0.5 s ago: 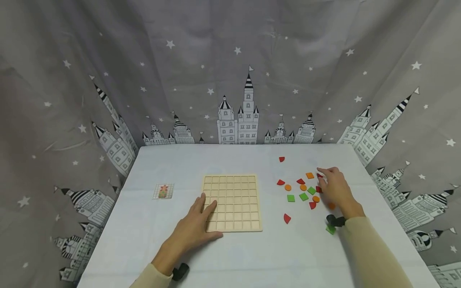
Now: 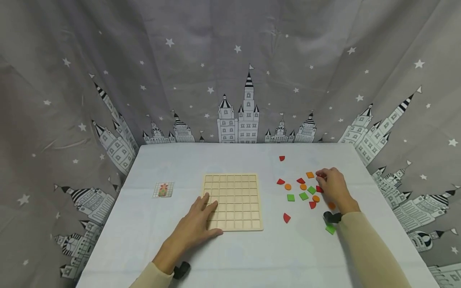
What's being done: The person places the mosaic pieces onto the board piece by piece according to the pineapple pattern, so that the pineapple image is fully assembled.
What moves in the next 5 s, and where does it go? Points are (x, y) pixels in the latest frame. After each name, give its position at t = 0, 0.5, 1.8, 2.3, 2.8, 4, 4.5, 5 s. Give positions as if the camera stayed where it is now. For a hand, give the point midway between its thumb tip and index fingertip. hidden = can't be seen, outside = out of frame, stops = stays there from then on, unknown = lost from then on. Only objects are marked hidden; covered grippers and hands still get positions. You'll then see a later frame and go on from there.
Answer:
wooden grid board: (232, 202) (238, 203) hidden (248, 206) stops
red triangle piece: (318, 175) (317, 174) (248, 184) (246, 187) stops
right hand: (308, 177) (305, 174) (240, 184) (237, 185) (236, 188) (254, 180) (274, 175) (293, 172)

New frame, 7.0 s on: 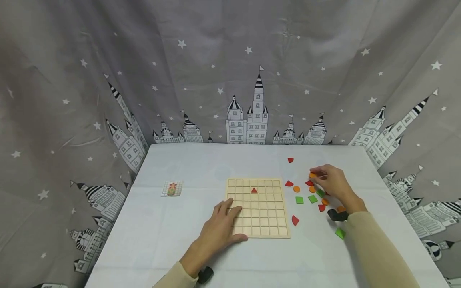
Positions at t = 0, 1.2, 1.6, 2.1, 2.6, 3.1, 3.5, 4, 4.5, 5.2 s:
orange square piece: (313, 176) (289, 183) (280, 188) (268, 194) (259, 197) (256, 197) stops
right hand: (301, 175) (279, 182) (269, 187) (257, 193) (249, 197) (246, 198) (245, 198) (244, 198) (247, 194) (266, 185)

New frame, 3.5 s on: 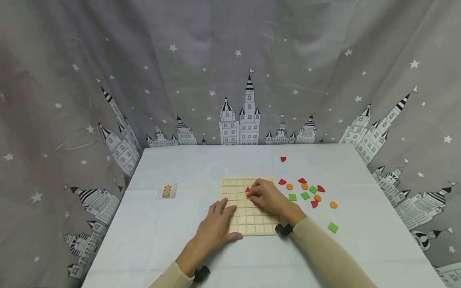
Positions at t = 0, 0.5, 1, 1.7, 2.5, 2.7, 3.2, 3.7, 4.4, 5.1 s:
right hand: (240, 198) (238, 198) (241, 193) (259, 184) (271, 182) (271, 183) (270, 182) (270, 182) (268, 182) (263, 186)

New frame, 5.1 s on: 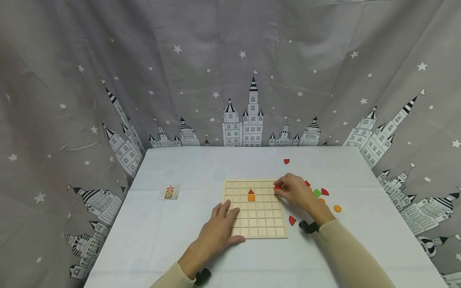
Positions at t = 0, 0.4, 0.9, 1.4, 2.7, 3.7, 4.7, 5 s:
red quarter-circle piece: (278, 187) (272, 191) (267, 194) (264, 198) (258, 197) stops
right hand: (266, 188) (259, 192) (254, 195) (252, 199) (248, 198) (256, 184) (274, 166) (275, 163)

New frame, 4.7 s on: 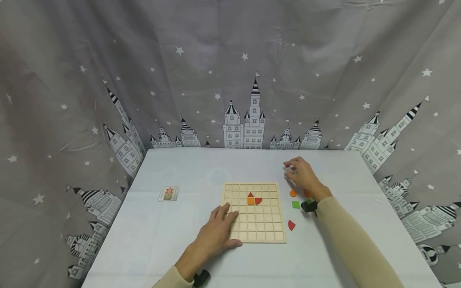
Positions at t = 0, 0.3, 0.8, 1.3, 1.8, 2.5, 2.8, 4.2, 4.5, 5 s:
red quarter-circle piece: (287, 165) (287, 165) (286, 167) (282, 170) (280, 172) (278, 172) (274, 175) (246, 196) (243, 199) (243, 201)
right hand: (275, 169) (275, 166) (276, 168) (272, 171) (271, 173) (268, 173) (264, 176) (237, 198) (235, 202) (234, 202)

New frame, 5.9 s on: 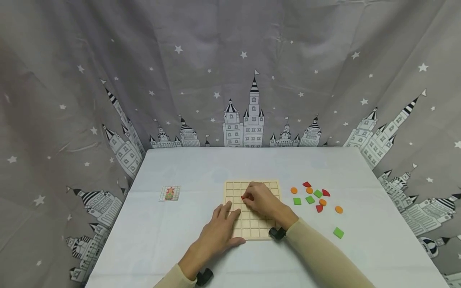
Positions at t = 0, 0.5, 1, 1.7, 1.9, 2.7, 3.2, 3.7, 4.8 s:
orange circle piece: (294, 190) (294, 190) (294, 190) (294, 190) (294, 190) (294, 190) (293, 188) (289, 190) (262, 202)
right hand: (234, 199) (235, 199) (241, 194) (277, 185) (284, 185) (281, 190) (281, 188) (277, 189) (250, 203)

